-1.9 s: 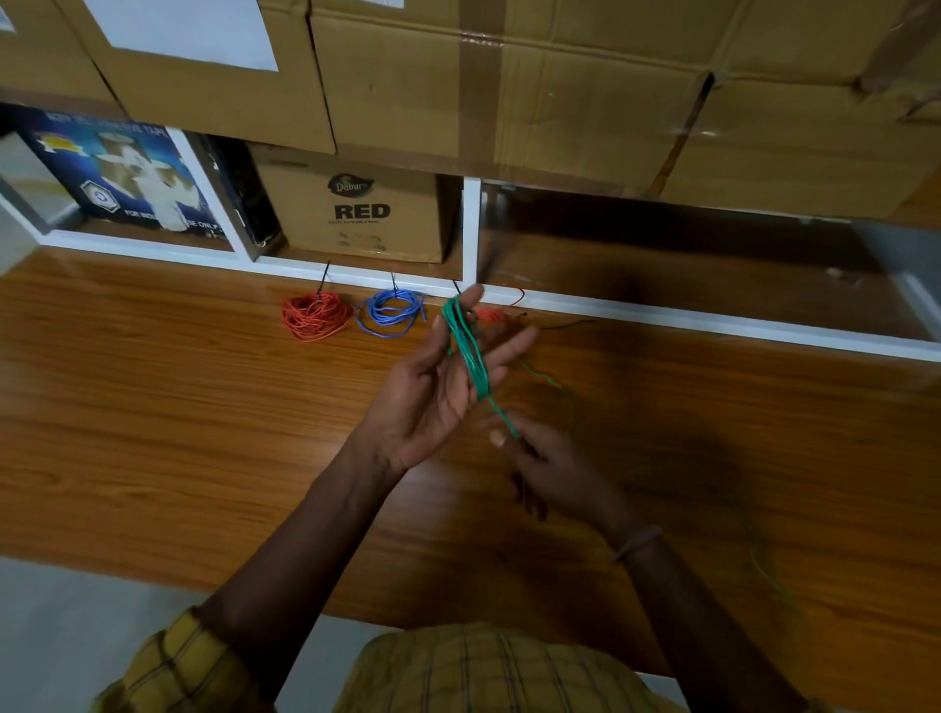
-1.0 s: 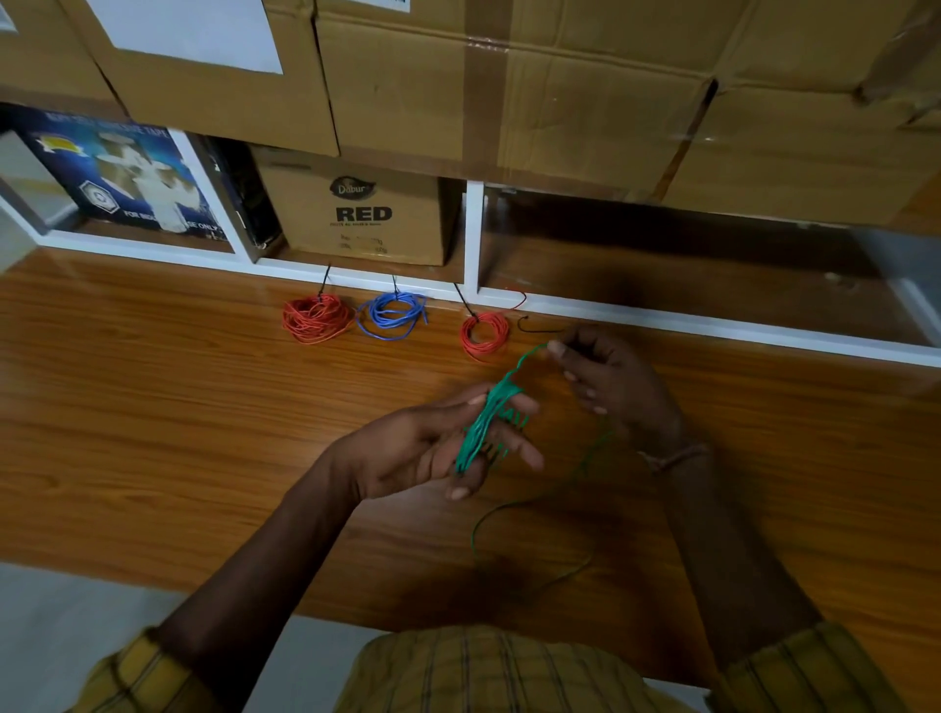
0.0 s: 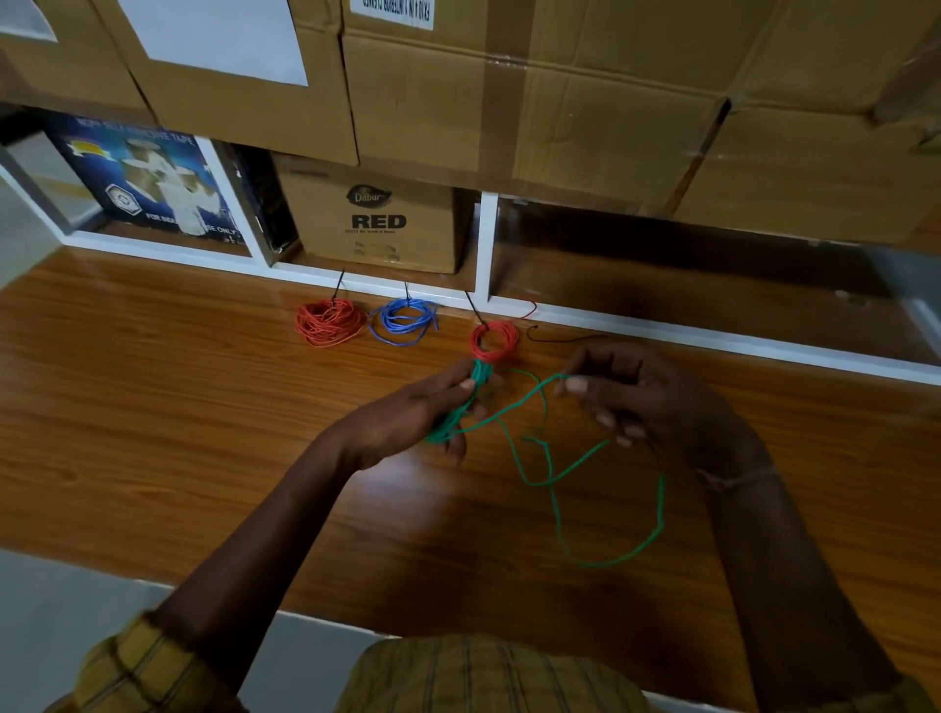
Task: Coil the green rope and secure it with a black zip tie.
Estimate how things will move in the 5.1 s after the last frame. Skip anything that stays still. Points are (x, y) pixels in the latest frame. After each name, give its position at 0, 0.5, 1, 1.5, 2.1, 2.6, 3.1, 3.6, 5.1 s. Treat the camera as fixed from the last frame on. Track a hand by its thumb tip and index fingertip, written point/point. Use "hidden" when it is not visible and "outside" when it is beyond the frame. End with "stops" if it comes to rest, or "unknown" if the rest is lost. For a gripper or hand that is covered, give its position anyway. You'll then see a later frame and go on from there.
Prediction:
green rope: (463, 404) (472, 362) (413, 310) (438, 415) (432, 337) (464, 388) (472, 375) (453, 372) (466, 389)
left hand: (474, 384)/(500, 388) (449, 330)/(506, 317) (425, 306)/(440, 289) (451, 393)/(484, 408) (420, 309)/(457, 296) (474, 377)/(495, 375) (464, 347)/(509, 343) (458, 357)/(472, 340) (475, 386)/(491, 382)
right hand: (570, 384)/(560, 388) (494, 408)/(486, 422) (481, 488)/(482, 467) (557, 330)/(541, 338) (445, 457)/(458, 473) (550, 329)/(549, 344) (495, 397)/(481, 401) (490, 454)/(496, 465) (539, 387)/(536, 402)

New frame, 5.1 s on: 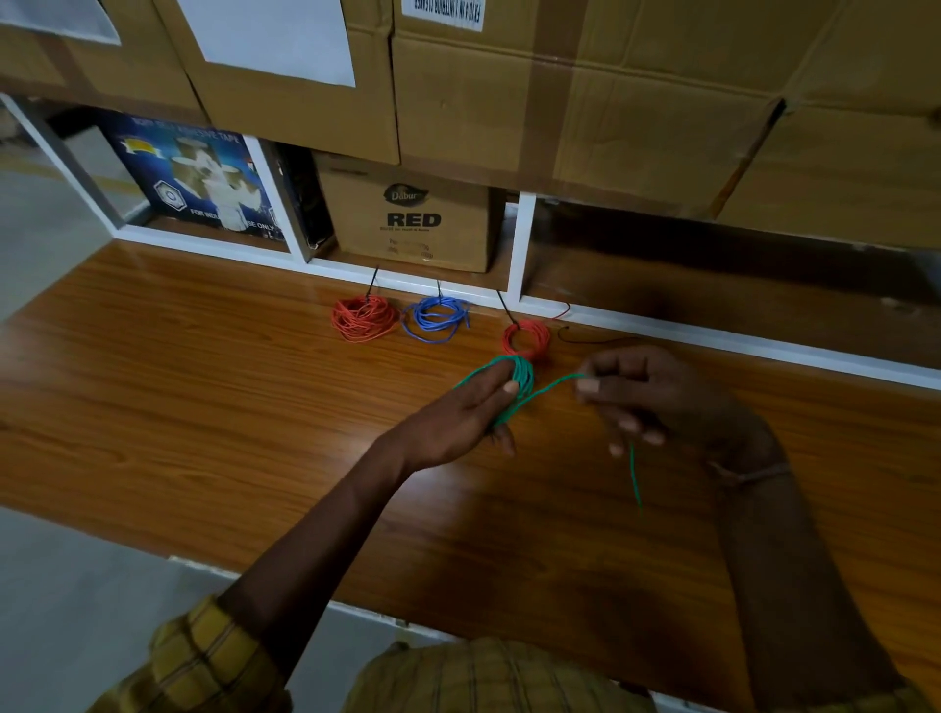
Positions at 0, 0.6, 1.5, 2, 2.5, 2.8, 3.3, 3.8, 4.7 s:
green rope: (507, 388) (504, 371) (485, 402) (500, 398) (481, 354) (483, 341) (494, 350) (494, 371) (492, 381)
black zip tie: (591, 341) (591, 341) (591, 341) (591, 341) (591, 341) (591, 341) (591, 341) (585, 336) (564, 341)
left hand: (515, 385)/(529, 382) (494, 340)/(539, 335) (490, 394)/(510, 395) (491, 370)/(537, 373) (456, 333)/(476, 335) (422, 288)/(464, 315) (482, 298)/(475, 333) (505, 336)/(490, 354) (496, 337)/(484, 357)
right hand: (584, 388)/(579, 403) (531, 405)/(521, 421) (560, 338)/(561, 332) (539, 362)/(538, 355) (512, 402)/(504, 403) (520, 388)/(510, 389) (500, 409)/(502, 411) (587, 350)/(587, 341) (579, 362)/(572, 355)

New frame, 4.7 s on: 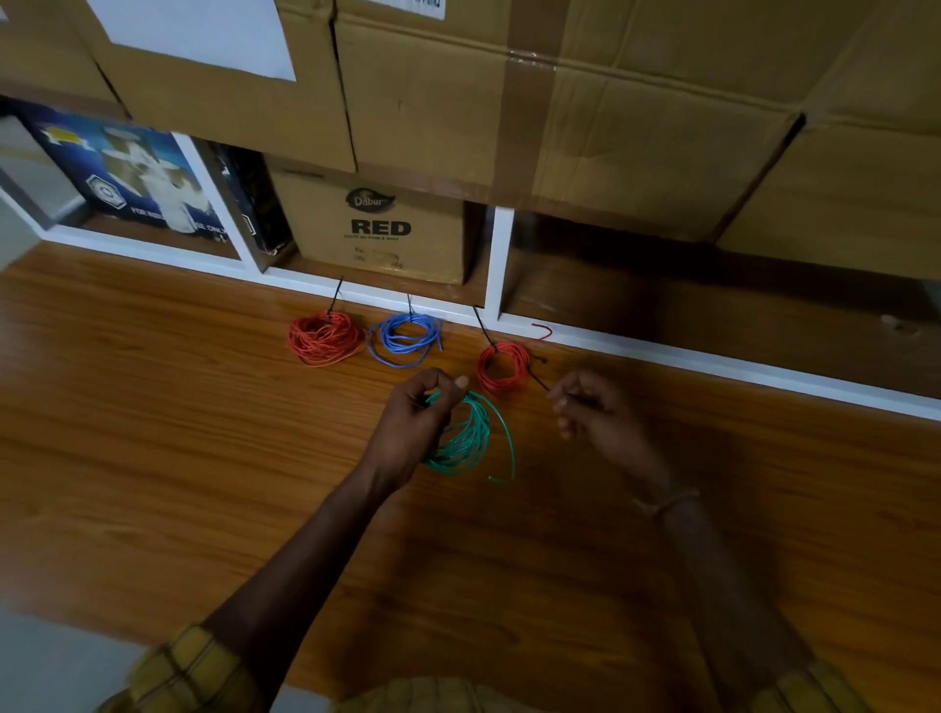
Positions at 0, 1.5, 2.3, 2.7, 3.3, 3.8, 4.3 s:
green rope: (459, 432) (486, 452) (488, 464) (490, 473) (476, 460) (467, 449) (469, 445)
black zip tie: (543, 384) (487, 457) (498, 458) (556, 400) (554, 404) (496, 442) (499, 455)
left hand: (464, 380)/(450, 404) (491, 377)/(479, 408) (490, 398)/(479, 416) (495, 406)/(496, 422) (486, 393)/(490, 407) (477, 390)/(478, 390) (480, 396)/(483, 396)
right hand: (559, 404)/(551, 399) (503, 458)/(500, 460) (519, 452)/(516, 457) (543, 409)/(531, 404) (557, 404)/(537, 409) (517, 402)/(511, 392) (509, 415)/(508, 422)

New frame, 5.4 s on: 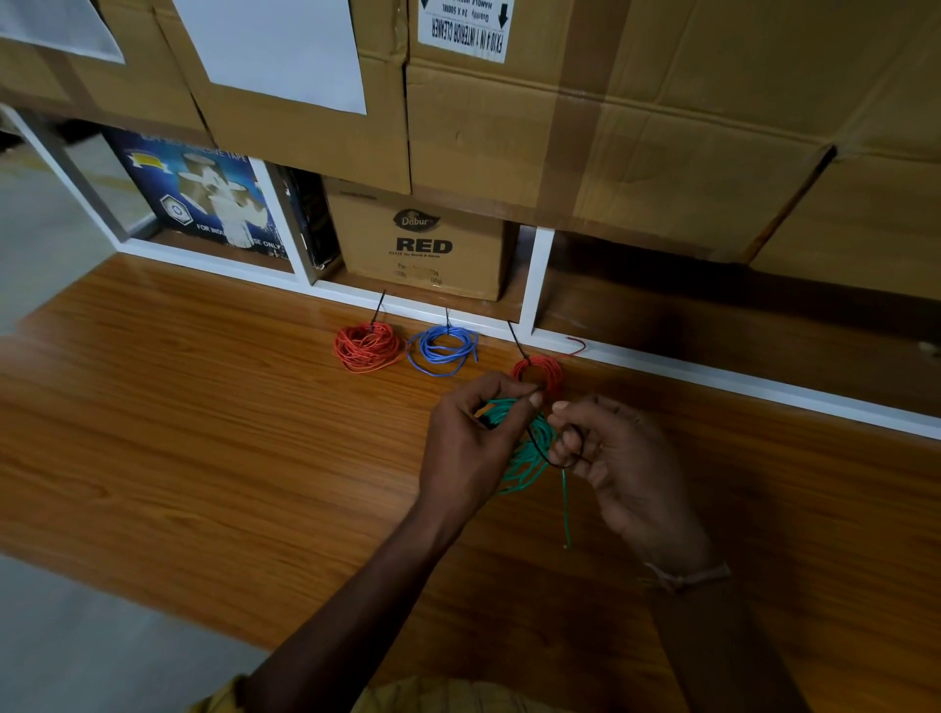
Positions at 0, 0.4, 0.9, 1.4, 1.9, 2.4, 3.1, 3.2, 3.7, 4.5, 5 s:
green rope: (519, 445) (523, 443) (523, 437) (522, 453) (524, 489) (528, 490) (545, 490) (547, 481) (615, 400) (557, 389) (555, 378)
black zip tie: (551, 453) (555, 451) (549, 444) (553, 444) (569, 400) (573, 391) (592, 413) (598, 396) (622, 372) hidden hidden
left hand: (532, 399)/(534, 398) (535, 405)/(538, 405) (537, 410)/(539, 405) (539, 420)/(542, 417) (541, 435)/(541, 444) (546, 439)/(534, 456) (558, 438)/(549, 461) (560, 427)/(554, 450) (554, 365)/(546, 377) (415, 384)/(403, 339) (437, 383)/(437, 334)
right hand: (550, 415)/(552, 415) (548, 405)/(549, 411) (558, 419)/(565, 410) (550, 396)/(549, 390) (594, 349)/(593, 347) (605, 334)/(598, 341) (635, 345)/(633, 352) (640, 363)/(637, 364) (633, 411)/(640, 408) (553, 392)/(575, 360) (527, 377)/(553, 357)

